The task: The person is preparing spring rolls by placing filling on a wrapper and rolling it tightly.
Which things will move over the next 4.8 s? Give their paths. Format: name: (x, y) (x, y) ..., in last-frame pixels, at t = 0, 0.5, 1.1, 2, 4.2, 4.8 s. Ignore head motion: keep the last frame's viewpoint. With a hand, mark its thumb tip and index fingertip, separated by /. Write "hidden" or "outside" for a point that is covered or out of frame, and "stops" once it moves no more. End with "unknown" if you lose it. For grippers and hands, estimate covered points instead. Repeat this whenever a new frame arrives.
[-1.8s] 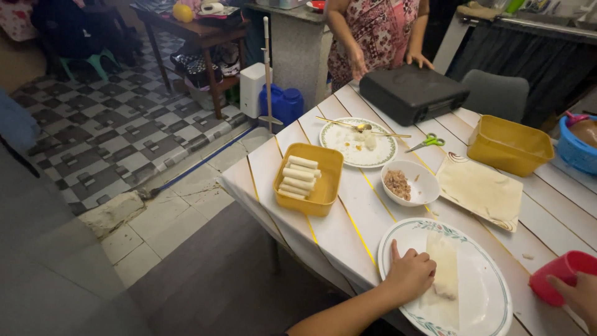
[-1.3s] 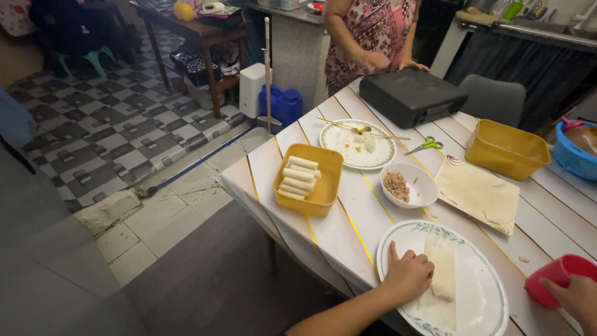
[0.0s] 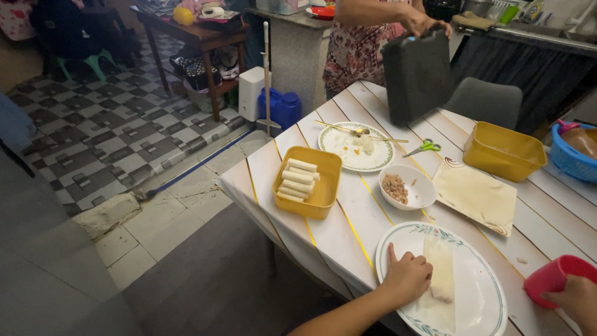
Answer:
right hand: (541, 296)/(553, 289) (541, 297)/(552, 288) (542, 296)/(556, 293) (542, 297)/(555, 290) (448, 279)/(448, 256) (545, 252)/(572, 251)

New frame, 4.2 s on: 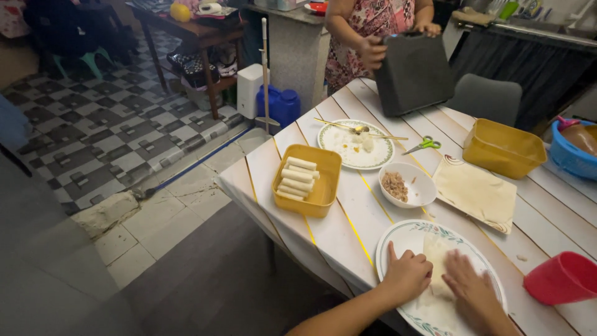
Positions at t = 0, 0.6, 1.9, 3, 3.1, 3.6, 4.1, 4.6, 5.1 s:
right hand: (448, 277)/(448, 254) (545, 249)/(572, 248) (546, 245)/(559, 237) (504, 282)/(490, 259) (473, 294)/(454, 261) (457, 265)/(445, 255) (565, 259)/(574, 286) (547, 254)/(555, 295) (503, 265)/(492, 251)

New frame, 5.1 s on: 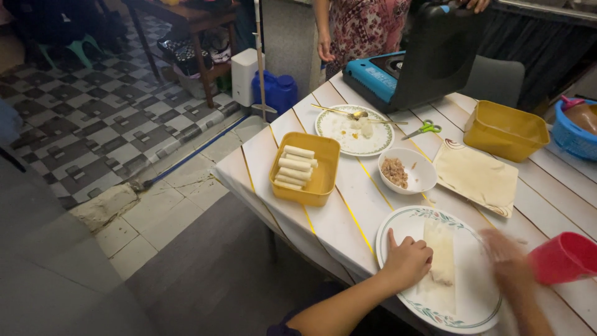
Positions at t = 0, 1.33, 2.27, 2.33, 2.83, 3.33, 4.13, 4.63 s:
right hand: (504, 248)/(492, 235) (588, 235)/(579, 249) (445, 260)/(436, 241) (444, 255)/(439, 236) (440, 247)/(441, 226) (584, 240)/(582, 244) (547, 261)/(559, 268) (543, 259)/(554, 271)

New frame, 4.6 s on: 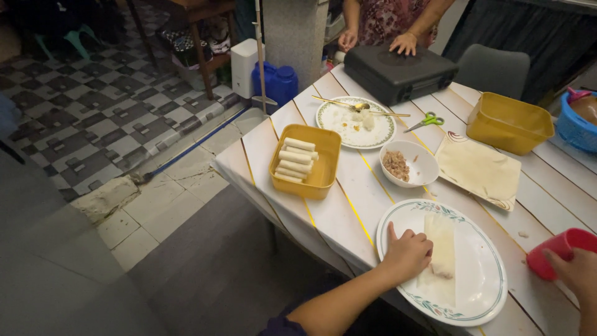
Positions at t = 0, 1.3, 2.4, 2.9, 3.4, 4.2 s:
right hand: (544, 252)/(555, 263) (438, 262)/(434, 246) (483, 236)/(491, 223) (568, 235)/(576, 242) (446, 256)/(445, 238) (571, 239)/(567, 263)

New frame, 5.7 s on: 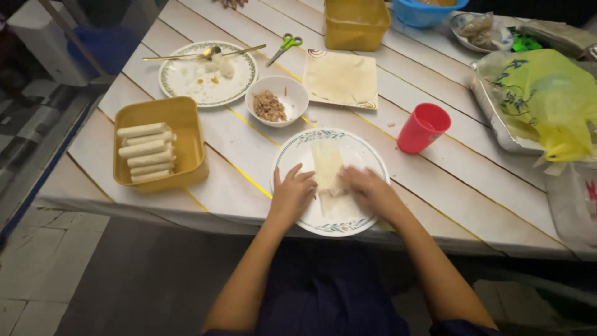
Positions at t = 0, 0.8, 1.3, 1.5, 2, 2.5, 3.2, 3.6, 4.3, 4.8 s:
left hand: (314, 192)/(316, 188) (324, 183)/(321, 183) (330, 193)/(326, 184) (330, 189)/(326, 187) (330, 187)/(324, 182) (324, 181)/(320, 173) (321, 185)/(320, 180) (322, 186)/(325, 182) (330, 193)/(331, 184) (328, 188)/(324, 185)
right hand: (354, 191)/(337, 180) (354, 207)/(342, 193) (346, 185)/(344, 187) (344, 182)/(341, 176) (341, 178)/(346, 157) (344, 186)/(345, 170) (345, 185)/(343, 178) (345, 184)/(342, 178) (347, 186)/(344, 173) (335, 188)/(333, 184)

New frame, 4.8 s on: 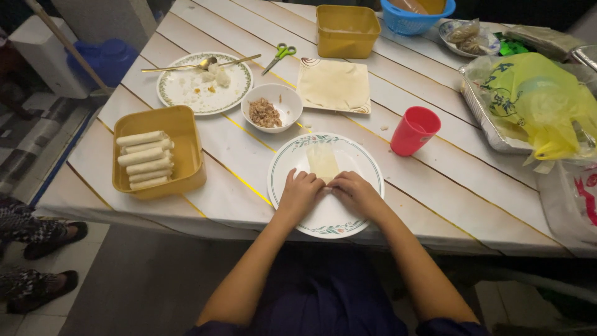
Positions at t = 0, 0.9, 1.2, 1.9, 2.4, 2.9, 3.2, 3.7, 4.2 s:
left hand: (326, 190)/(322, 187) (321, 184)/(323, 178) (316, 181)/(319, 178) (317, 175)/(319, 171) (318, 171)/(317, 167) (315, 168)/(317, 167) (315, 173)/(318, 169) (317, 168)/(318, 162) (316, 163)/(318, 160)
right hand: (332, 190)/(330, 186) (333, 184)/(330, 179) (333, 184)/(331, 177) (330, 174)/(330, 170) (328, 171)/(326, 165) (327, 170)/(327, 165) (328, 169)/(327, 165) (325, 165)/(325, 161) (326, 166)/(324, 160)

